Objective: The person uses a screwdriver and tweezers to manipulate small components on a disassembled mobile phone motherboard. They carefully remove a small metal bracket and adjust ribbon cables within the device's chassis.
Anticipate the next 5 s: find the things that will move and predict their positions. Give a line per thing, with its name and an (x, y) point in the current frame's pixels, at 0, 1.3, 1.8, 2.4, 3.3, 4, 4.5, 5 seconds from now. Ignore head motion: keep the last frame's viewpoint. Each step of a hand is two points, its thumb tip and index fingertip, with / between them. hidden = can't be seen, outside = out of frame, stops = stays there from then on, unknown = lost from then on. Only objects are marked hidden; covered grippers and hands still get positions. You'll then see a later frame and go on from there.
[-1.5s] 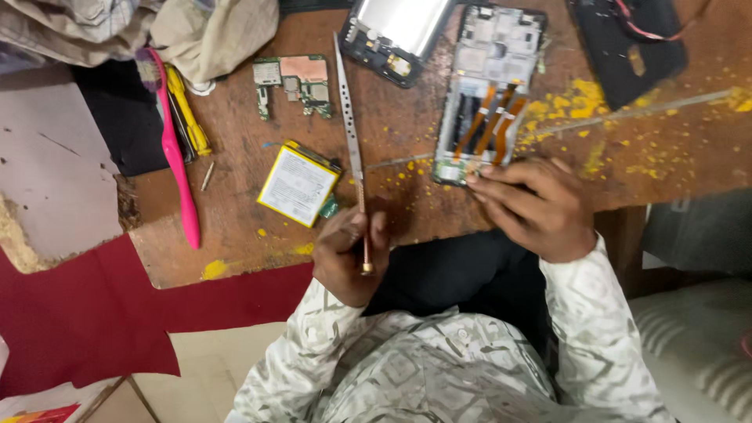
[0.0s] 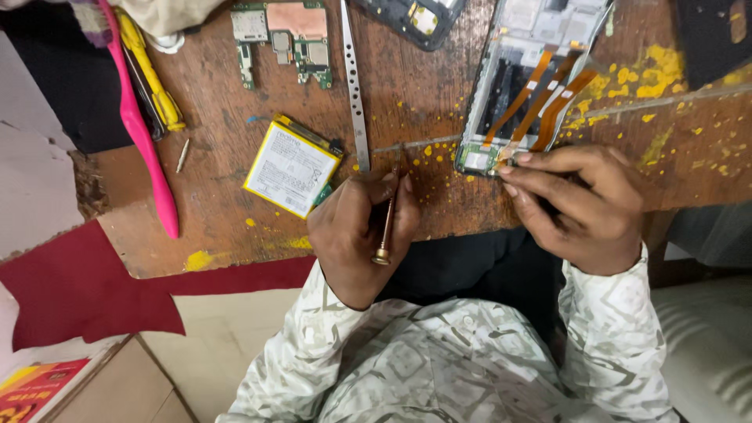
copper precision screwdriver: (390, 211) (402, 212) (407, 212) (406, 218) (407, 226) (236, 137) (285, 202) (285, 202)
perforated steel tweezers: (354, 82) (354, 82) (354, 82) (354, 82) (354, 82) (354, 82) (354, 82) (342, 66)
left hand: (406, 181)/(382, 187) (413, 187)/(390, 188) (419, 190)/(399, 186) (415, 187)/(392, 188) (412, 194)/(391, 196) (251, 122)/(226, 104) (349, 100)/(328, 108) (340, 99)/(328, 80)

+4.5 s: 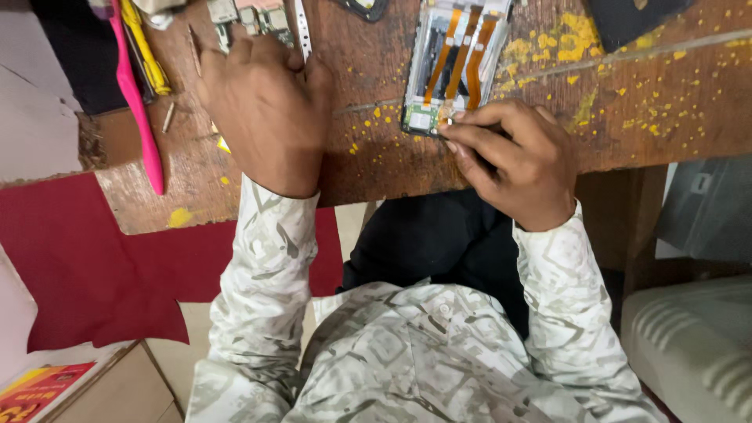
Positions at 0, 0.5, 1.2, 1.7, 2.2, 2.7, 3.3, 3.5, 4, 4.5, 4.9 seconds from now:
perforated steel tweezers: (303, 31) (300, 38) (361, 150) (361, 153) (360, 152) (361, 151) (361, 152) (372, 164) (396, 171) stops
left hand: (306, 64)/(287, 70) (300, 65)/(287, 46) (365, 176)/(351, 145) (367, 175)/(352, 152) (364, 174)/(353, 152) (364, 174)/(355, 153) (362, 173)/(353, 157) (367, 184)/(363, 172) (376, 190)/(386, 183) (380, 188)/(390, 179) (382, 189)/(392, 179)

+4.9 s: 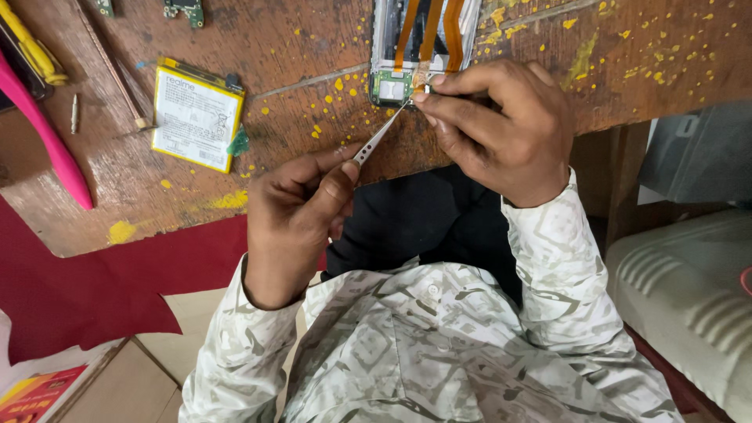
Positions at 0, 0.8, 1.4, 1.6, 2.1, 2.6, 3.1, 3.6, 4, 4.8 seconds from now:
perforated steel tweezers: (365, 152) (366, 151) (367, 154) (365, 155) (356, 160) (363, 139) (332, 145) stops
right hand: (437, 113)/(428, 103) (435, 121)/(415, 109) (441, 121)/(426, 113) (441, 120)/(427, 112) (440, 122)/(425, 111) (438, 127)/(423, 114) (439, 133)/(426, 121) (442, 136)/(427, 123) (444, 136)/(429, 125) (447, 134)/(424, 120)

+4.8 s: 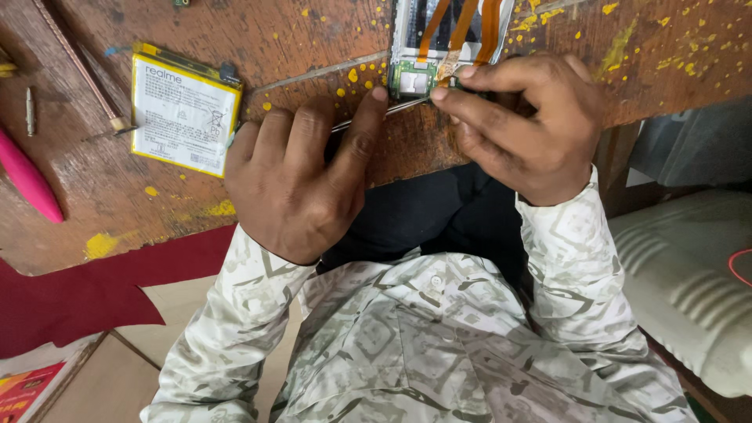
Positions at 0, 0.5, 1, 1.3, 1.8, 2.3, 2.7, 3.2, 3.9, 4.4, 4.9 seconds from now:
copper precision screwdriver: (80, 66) (80, 66) (80, 66) (80, 66) (80, 66) (167, 147) (235, 211) (382, 35) (405, 46) (415, 50) (407, 55)
perforated steel tweezers: (343, 126) (338, 123) (145, 74) (0, 37) (9, 51) (18, 65) (24, 76) stops
left hand: (352, 133)/(376, 86) (341, 139)/(367, 85) (194, 133)/(152, 95) (45, 84)/outside (61, 52)/(3, 13) (19, 39)/outside (314, 156)/(304, 108) (412, 80)/outside (423, 81)/outside (429, 81)/outside (425, 84)/(404, 4)
right hand: (468, 112)/(446, 97) (465, 114)/(438, 93) (460, 105)/(436, 84) (468, 103)/(444, 87) (451, 95)/(443, 89) (456, 96)/(447, 89) (456, 106)/(450, 94) (458, 105)/(454, 96) stops

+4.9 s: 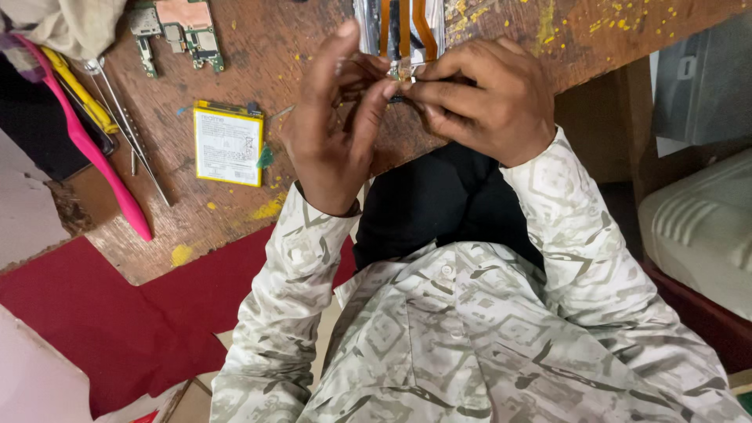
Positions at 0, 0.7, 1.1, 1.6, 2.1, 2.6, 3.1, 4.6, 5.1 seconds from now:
copper precision screwdriver: (363, 65) (367, 70) (367, 67) (370, 66) (375, 68) (381, 78) (381, 83) (383, 84) (394, 87)
left hand: (387, 84)/(346, 30) (384, 86)/(350, 34) (383, 87)/(344, 34) (382, 82)/(351, 34) (384, 83)/(357, 34) (396, 93)/(376, 51) (388, 93)/(375, 45) (385, 75)/(380, 30) (399, 88)/(390, 44)

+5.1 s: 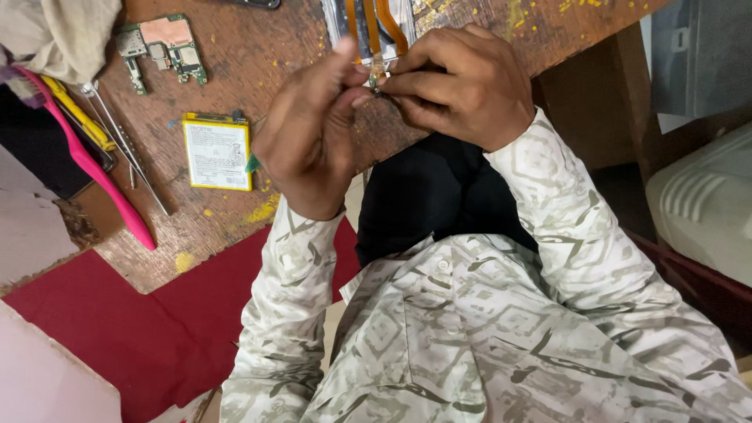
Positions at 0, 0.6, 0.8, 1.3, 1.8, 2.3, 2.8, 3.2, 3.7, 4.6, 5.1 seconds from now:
copper precision screwdriver: (351, 83) (365, 85) (365, 87) (365, 93) hidden hidden hidden hidden (349, 78) hidden hidden
left hand: (362, 83)/(339, 41) (359, 80)/(367, 35) (386, 95)/(374, 51) (377, 90)/(368, 66) (371, 82)/(357, 65) (355, 102)/(370, 70) (364, 80)/(347, 59) (367, 87)/(340, 58) (342, 66)/(318, 32) (362, 72)/(350, 41) (367, 63)/(344, 31)
right hand: (404, 100)/(394, 88) (404, 100)/(396, 87) (400, 101)/(401, 86) (396, 99)/(401, 83) (402, 99)/(400, 90) (401, 98)/(399, 85) (398, 101)/(399, 86) (397, 103)/(391, 83) (409, 90)/outside (421, 84)/(403, 57) (416, 84)/(405, 57)

